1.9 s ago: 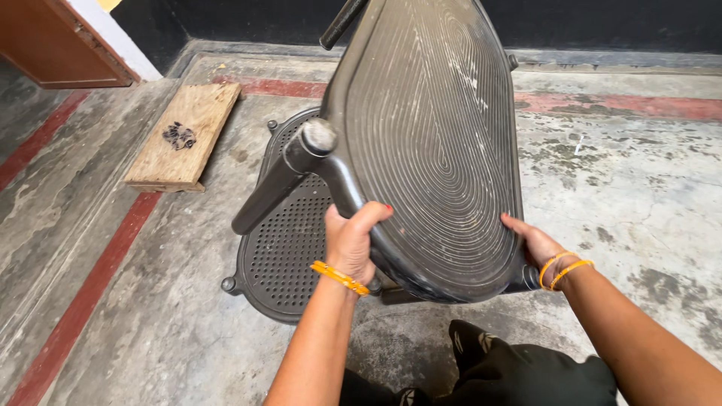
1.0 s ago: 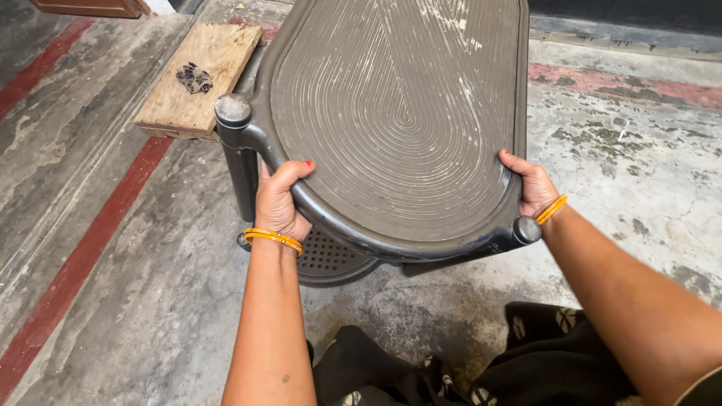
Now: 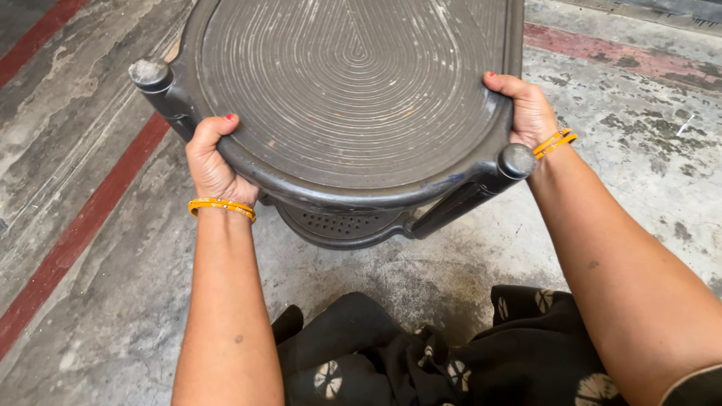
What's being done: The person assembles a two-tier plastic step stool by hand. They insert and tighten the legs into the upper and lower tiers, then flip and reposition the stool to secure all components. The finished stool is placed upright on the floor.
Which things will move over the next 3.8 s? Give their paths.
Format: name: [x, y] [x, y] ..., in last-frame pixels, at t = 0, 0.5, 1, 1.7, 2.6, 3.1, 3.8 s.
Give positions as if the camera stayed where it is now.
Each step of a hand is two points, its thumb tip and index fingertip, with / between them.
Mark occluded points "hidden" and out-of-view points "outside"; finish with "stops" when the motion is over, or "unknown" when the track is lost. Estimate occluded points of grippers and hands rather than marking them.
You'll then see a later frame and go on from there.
grey plastic stool top tier with legs: [355, 56] [336, 64] [337, 67] [338, 69] [310, 58] [309, 57] [294, 58]
left hand: [229, 118]/[241, 100] [208, 123]/[220, 99] [213, 123]/[228, 105] [212, 124]/[225, 102] [369, 189]/[370, 131] [357, 173]/[359, 135] [417, 223]/[394, 207]
right hand: [489, 75]/[480, 79] [463, 68]/[454, 70] [458, 76]/[459, 69] [454, 77]/[455, 69] [347, 103]/[369, 49] [350, 123]/[358, 84] [443, 206]/[439, 203]

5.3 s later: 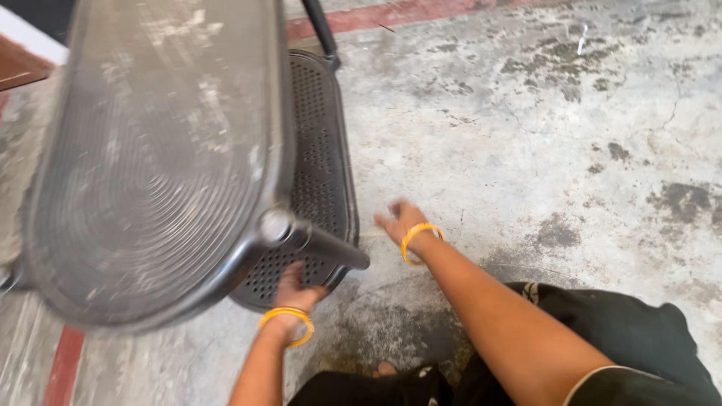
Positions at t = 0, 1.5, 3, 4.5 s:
grey plastic stool top tier with legs: [169, 118] [329, 75] [290, 82] [380, 37]
perforated grey plastic lower tier: [314, 175] [408, 258] [408, 258] [355, 197]
left hand: [321, 287]/[298, 266] [294, 308]/[280, 264] [305, 279]/[285, 274] [515, 193]/[495, 196]
right hand: [376, 219]/[392, 205] [200, 284]/[190, 170] outside [674, 64]/outside

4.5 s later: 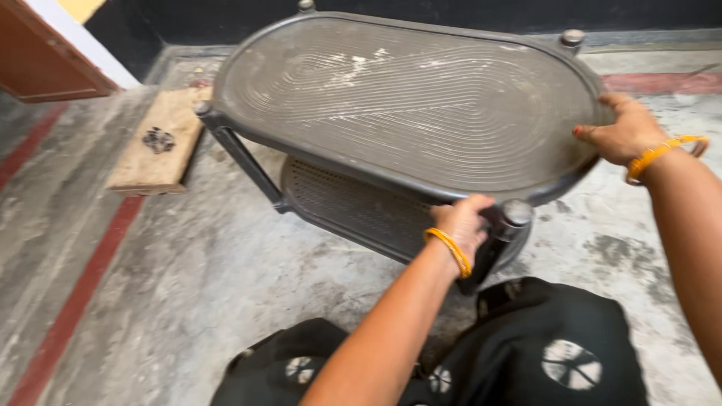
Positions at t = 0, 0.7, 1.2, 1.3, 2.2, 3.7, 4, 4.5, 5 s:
grey plastic stool top tier with legs: [400, 101] [422, 104] [429, 124] [400, 145] [383, 130] [324, 137] [367, 142] [354, 136] [389, 113]
perforated grey plastic lower tier: [361, 214] [399, 220] [433, 215] [433, 215] [433, 215] [424, 208] [342, 220] [365, 178] [373, 193]
left hand: [479, 196]/[468, 201] [460, 188]/[457, 184] [340, 236]/[330, 242] [307, 237]/[274, 238] [331, 230]/[318, 216] [341, 255]/[334, 244] [340, 254]/[331, 242] [307, 229]/[308, 226] [277, 142]/[290, 141]
right hand: [563, 135]/[589, 98] [556, 206]/[553, 170] [544, 206]/[549, 155] [473, 217]/[460, 165] [427, 161]/[417, 141] [232, 191]/[224, 147] [224, 183]/[206, 157] [277, 152]/[279, 117] [387, 144]/[405, 150]

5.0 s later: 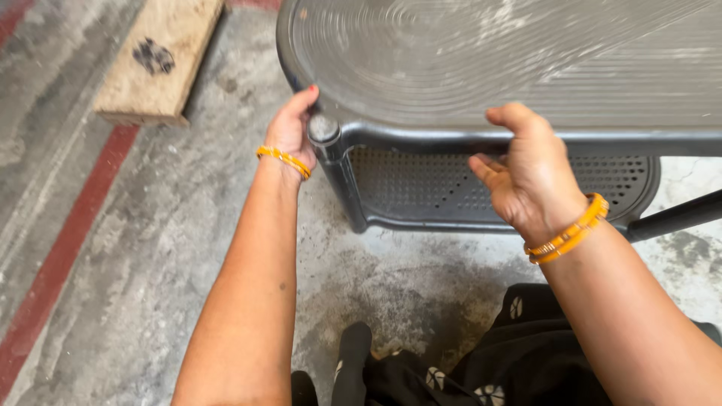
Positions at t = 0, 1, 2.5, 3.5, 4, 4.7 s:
grey plastic stool top tier with legs: [530, 62] [592, 46] [651, 73] [628, 78] [663, 54] outside
perforated grey plastic lower tier: [474, 189] [471, 264] [524, 224] [479, 230] [512, 227] [636, 183]
left hand: [313, 87]/[328, 86] [319, 177]/[334, 186] [450, 181]/[442, 161] [454, 184]/[437, 150] [457, 169]/[447, 142] [576, 9]/outside
right hand: [496, 111]/[503, 118] [500, 184]/[526, 131] [707, 154]/outside [356, 133]/[367, 56] [581, 213]/[570, 145] outside

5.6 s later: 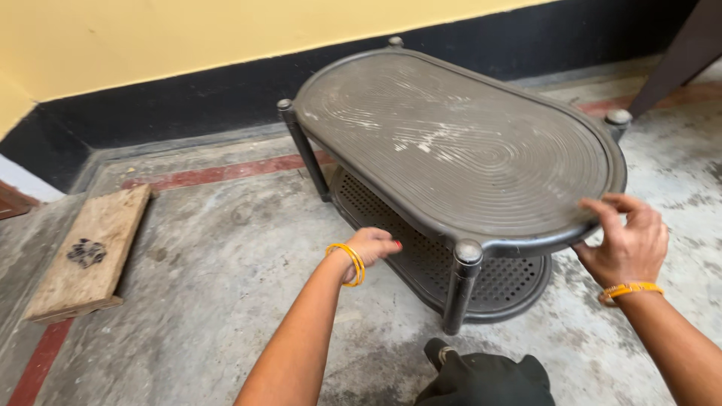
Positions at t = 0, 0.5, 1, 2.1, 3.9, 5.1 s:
grey plastic stool top tier with legs: [451, 141] [448, 140] [433, 121] [347, 91] [265, 108] hidden
perforated grey plastic lower tier: [440, 259] [427, 266] [406, 241] [374, 246] [334, 216] [335, 244]
left hand: [400, 244]/[393, 241] [365, 168]/[372, 173] [363, 149]/[359, 146] [279, 96]/[289, 92] [340, 232]/[319, 219] [328, 309]/[324, 251]
right hand: [572, 234]/[574, 206] [559, 234]/[565, 233] [577, 187]/[567, 176] [503, 33]/[479, 46] [322, 146]/[331, 115] unknown

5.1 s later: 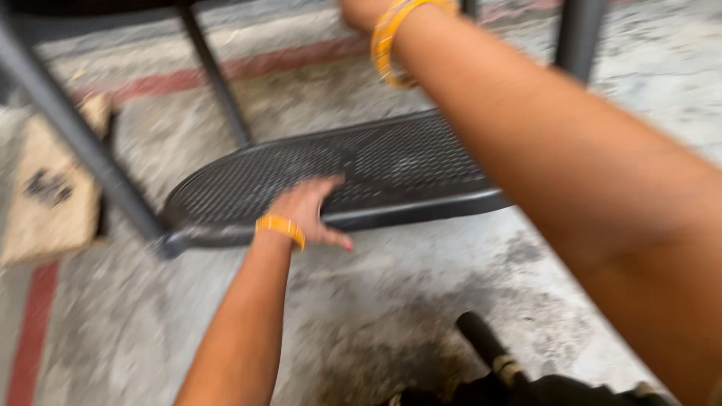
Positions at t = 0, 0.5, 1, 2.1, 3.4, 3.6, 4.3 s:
grey plastic stool top tier with legs: hidden hidden outside outside [368, 47] [368, 41] outside
perforated grey plastic lower tier: [355, 169] [353, 170] [350, 171] [374, 170] [396, 199] stops

